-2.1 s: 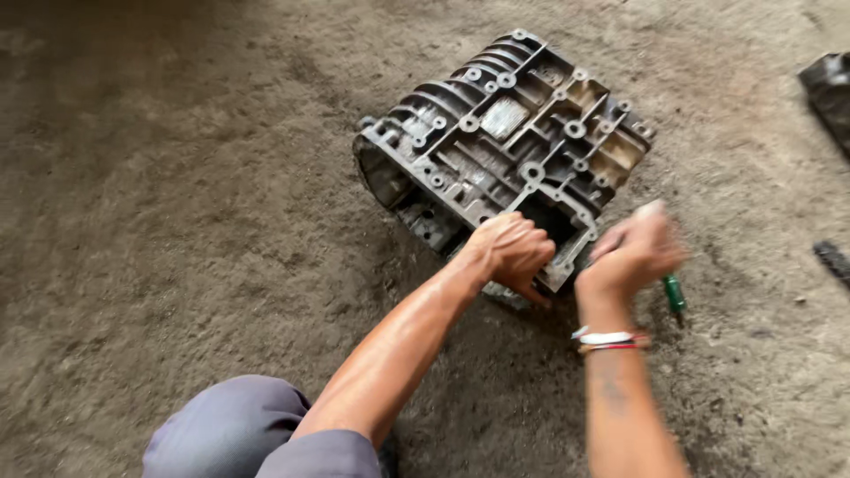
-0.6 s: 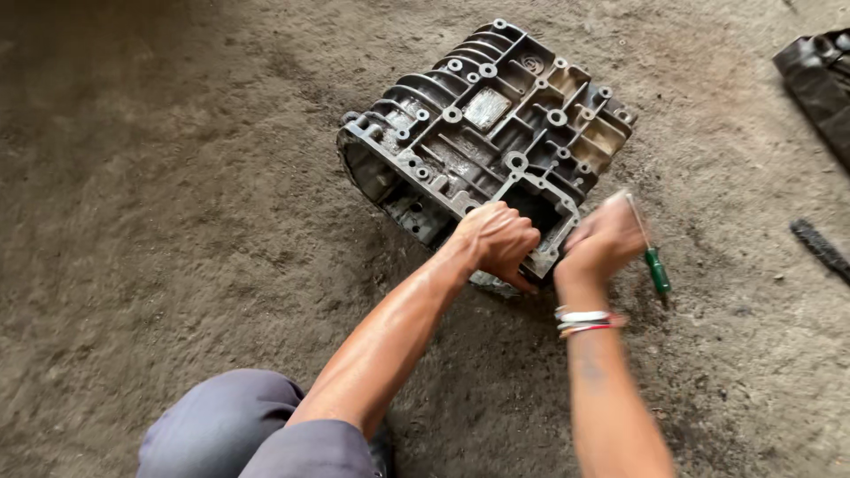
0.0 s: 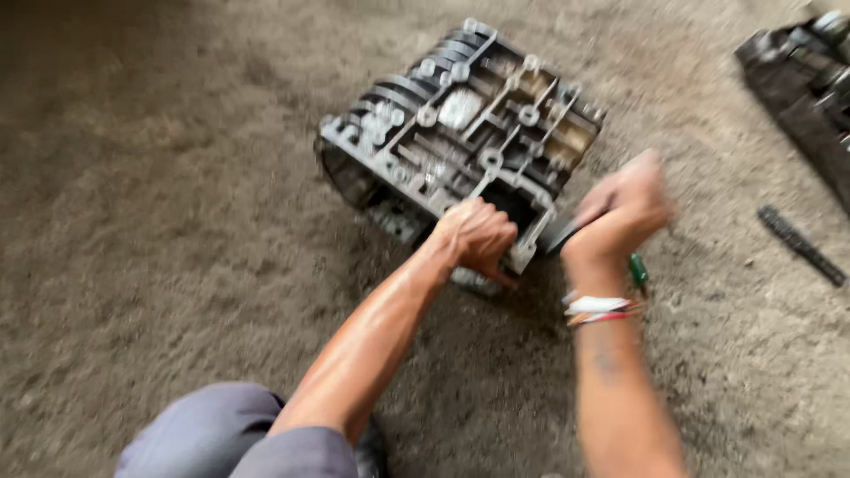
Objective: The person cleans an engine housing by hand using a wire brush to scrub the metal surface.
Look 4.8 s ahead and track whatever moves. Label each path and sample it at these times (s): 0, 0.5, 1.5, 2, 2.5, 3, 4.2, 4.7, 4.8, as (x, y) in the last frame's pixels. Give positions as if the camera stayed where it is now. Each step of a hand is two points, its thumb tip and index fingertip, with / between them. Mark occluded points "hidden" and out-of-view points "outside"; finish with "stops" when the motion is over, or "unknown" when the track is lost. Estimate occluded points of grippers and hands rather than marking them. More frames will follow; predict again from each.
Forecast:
black wire brush: (574, 228) (554, 246) (574, 225) (701, 222) (728, 300) (697, 305) (533, 326) (510, 309) (508, 306)
ribbed metal engine housing: (460, 146) (458, 151) (462, 148) (468, 144) (510, 144) (516, 155) (477, 148) stops
left hand: (514, 290)/(487, 244) (511, 293)/(484, 247) (511, 294)/(482, 248) (501, 284)/(478, 241) (495, 276)/(476, 235) (490, 282)/(475, 243) (491, 286)/(462, 240) stops
right hand: (638, 172)/(606, 214) (613, 188)/(591, 224) (643, 165)/(608, 205) (835, 210)/(772, 236) (843, 309)/(795, 313) (784, 304)/(749, 311) (544, 350)/(528, 316) (501, 335)/(516, 307) (503, 335)/(514, 308)

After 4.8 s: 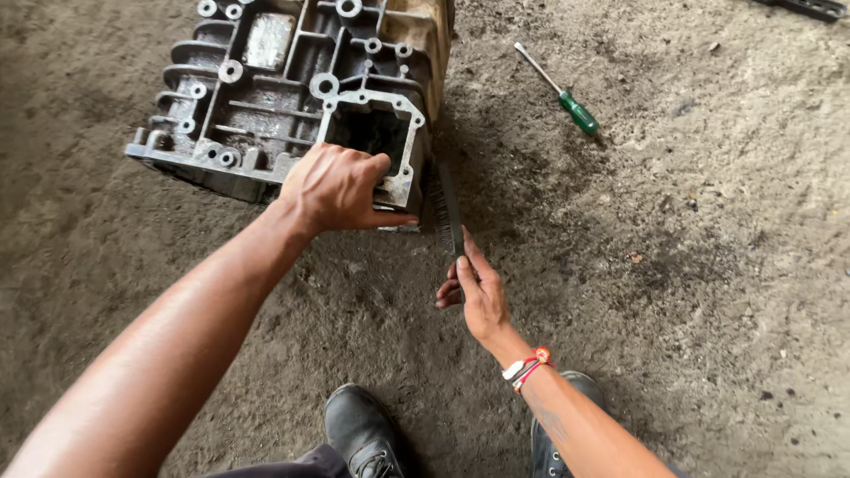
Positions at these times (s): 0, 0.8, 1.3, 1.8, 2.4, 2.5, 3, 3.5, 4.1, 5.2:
black wire brush: (453, 228) (438, 254) (436, 218) (440, 158) (437, 234) (441, 180) (440, 201) (437, 235) (441, 236) (432, 205)
ribbed metal engine housing: (303, 80) (308, 63) (299, 58) (305, 55) (305, 56) (305, 57) (308, 57) (306, 55) (315, 47) (312, 57)
left hand: (411, 223)/(358, 191) (418, 222)/(361, 192) (419, 223)/(363, 191) (418, 222)/(365, 185) (419, 223)/(362, 188) (418, 223)/(361, 189) (417, 227)/(363, 186) (418, 226)/(366, 183) (416, 223)/(371, 172) (403, 162)/(376, 174)
right hand: (459, 261)/(462, 226) (439, 273)/(439, 243) (438, 231)/(445, 202) (437, 207)/(441, 182) (436, 247)/(440, 231) (439, 220)/(440, 204) (440, 239)/(433, 209) (441, 262)/(439, 231) (440, 263)/(436, 235) (423, 239)/(438, 200)

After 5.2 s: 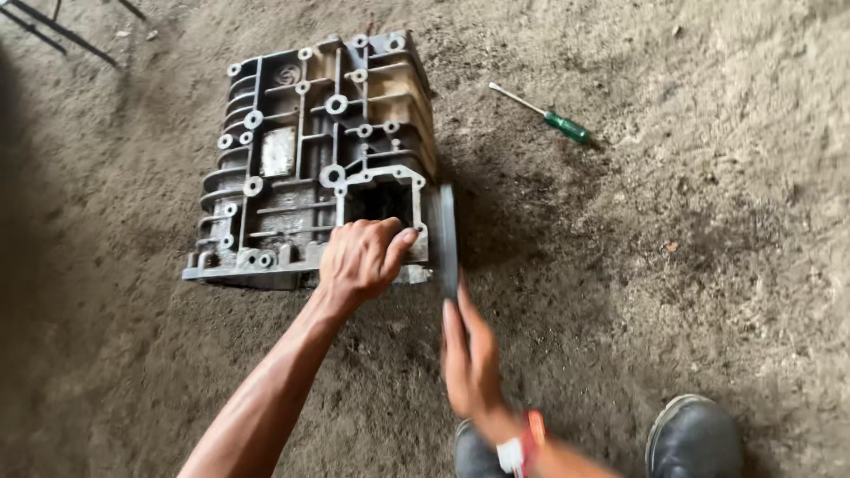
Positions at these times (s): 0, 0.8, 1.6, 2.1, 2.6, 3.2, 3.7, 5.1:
black wire brush: (449, 263) (451, 314) (441, 243) (446, 265) (446, 266) (447, 329) (440, 225) (439, 222)
ribbed metal engine housing: (316, 162) (302, 170) stops
left hand: (413, 230)/(391, 245) (413, 226)/(388, 253) (414, 230)/(387, 256) (412, 227)/(388, 249) (413, 231)/(390, 249) (411, 230)/(386, 247) (408, 231)/(380, 259) (412, 230)/(389, 245)
right hand: (447, 297)/(453, 257) (445, 334)/(453, 294) (440, 285)/(441, 250) (443, 319)/(449, 280) (447, 297)/(455, 266) (445, 327)/(451, 283) (442, 277)/(442, 240) (439, 285)/(442, 247)

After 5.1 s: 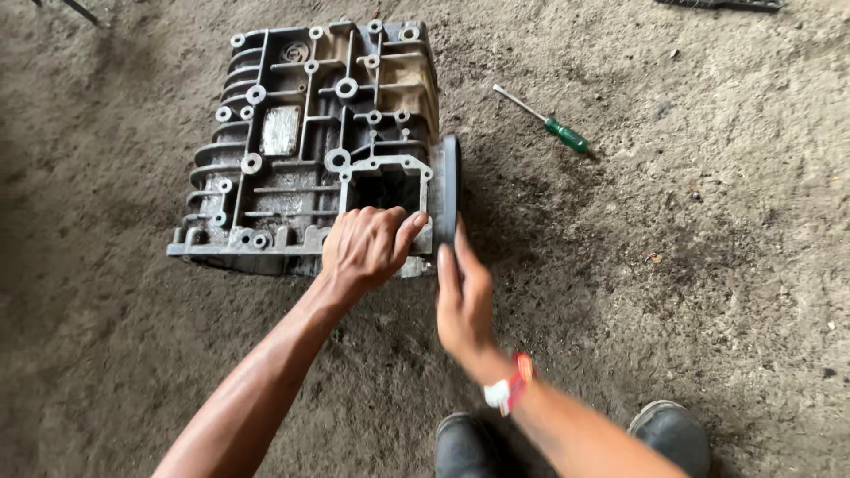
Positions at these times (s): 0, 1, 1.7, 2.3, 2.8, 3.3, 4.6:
black wire brush: (449, 212) (453, 212) (460, 227) (471, 296) (467, 247) (462, 265) (507, 201)
ribbed metal engine housing: (317, 146) (320, 145) (341, 147) (372, 144) (374, 142) (364, 136) (363, 139)
left hand: (421, 218)/(394, 232) (420, 219)/(403, 226) (405, 212)/(385, 242) (405, 217)/(377, 247) (412, 217)/(384, 244) (414, 207)/(385, 235) (426, 230)/(395, 246)
right hand: (445, 274)/(449, 237) (449, 277)/(451, 243) (457, 275)/(460, 237) (478, 319)/(480, 283) (466, 270)/(471, 248) (461, 255)/(463, 227) (505, 229)/(507, 205)

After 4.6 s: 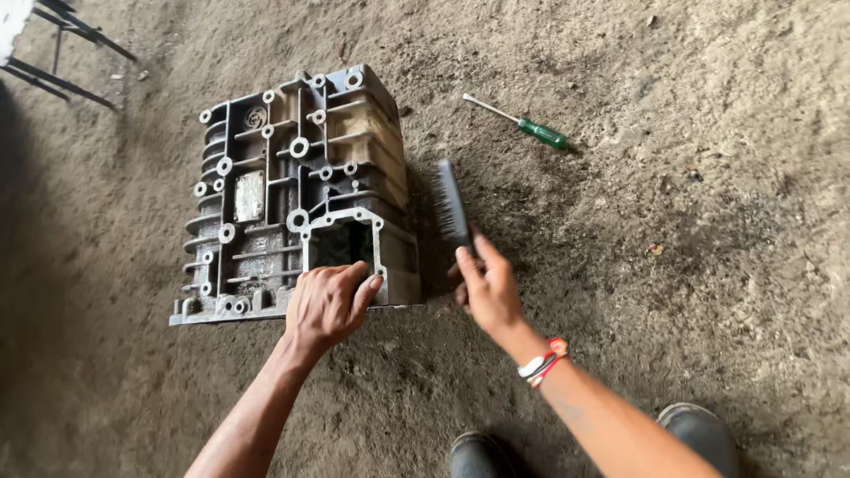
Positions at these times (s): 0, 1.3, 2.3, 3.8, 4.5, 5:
black wire brush: (458, 223) (467, 157) (369, 179) (454, 162) (491, 365) (558, 380)
ribbed metal engine housing: (295, 202) (273, 202) (284, 229) (281, 234) (296, 224) (296, 223)
left hand: (376, 274)/(352, 294) (389, 280)/(359, 293) (408, 283)/(375, 310) (397, 288)/(374, 314) stops
right hand: (459, 254)/(463, 225) (445, 87)/(457, 119) (329, 83)/(363, 140) (479, 54)/(476, 104) (469, 280)/(470, 296) (556, 366)/(561, 349)

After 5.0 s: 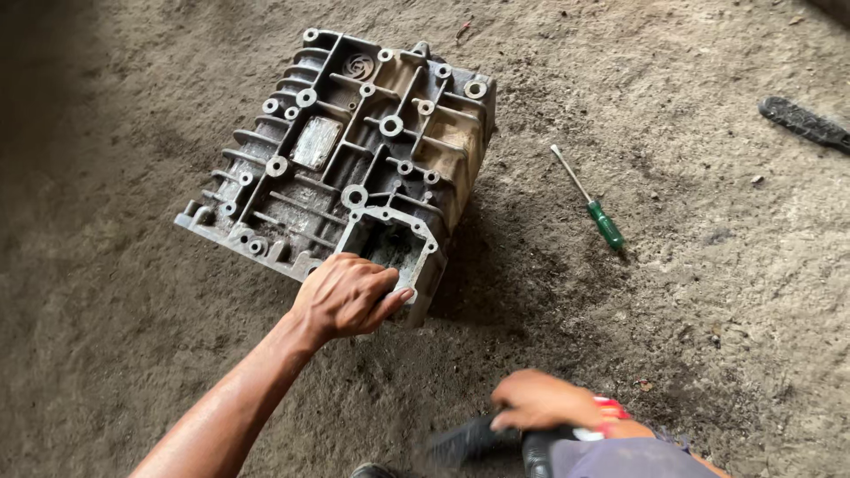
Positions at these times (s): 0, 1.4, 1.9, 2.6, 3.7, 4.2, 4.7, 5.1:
black wire brush: (489, 433) (465, 266) (484, 198) (462, 271) (489, 176) (469, 235) (460, 282) (451, 302)
left hand: (408, 291)/(371, 299) (410, 295)/(377, 301) (408, 288)/(379, 295) (407, 289)/(378, 291) (401, 283)/(369, 293) (401, 287)/(367, 298) (393, 284)/(369, 291) (385, 287)/(361, 297)
right hand: (495, 421)/(506, 408) (456, 297)/(472, 264) (477, 241)/(478, 218) (462, 284)/(469, 250) (470, 237)/(464, 221) (466, 241)/(455, 215) (451, 315)/(463, 278) (455, 318)/(467, 279)

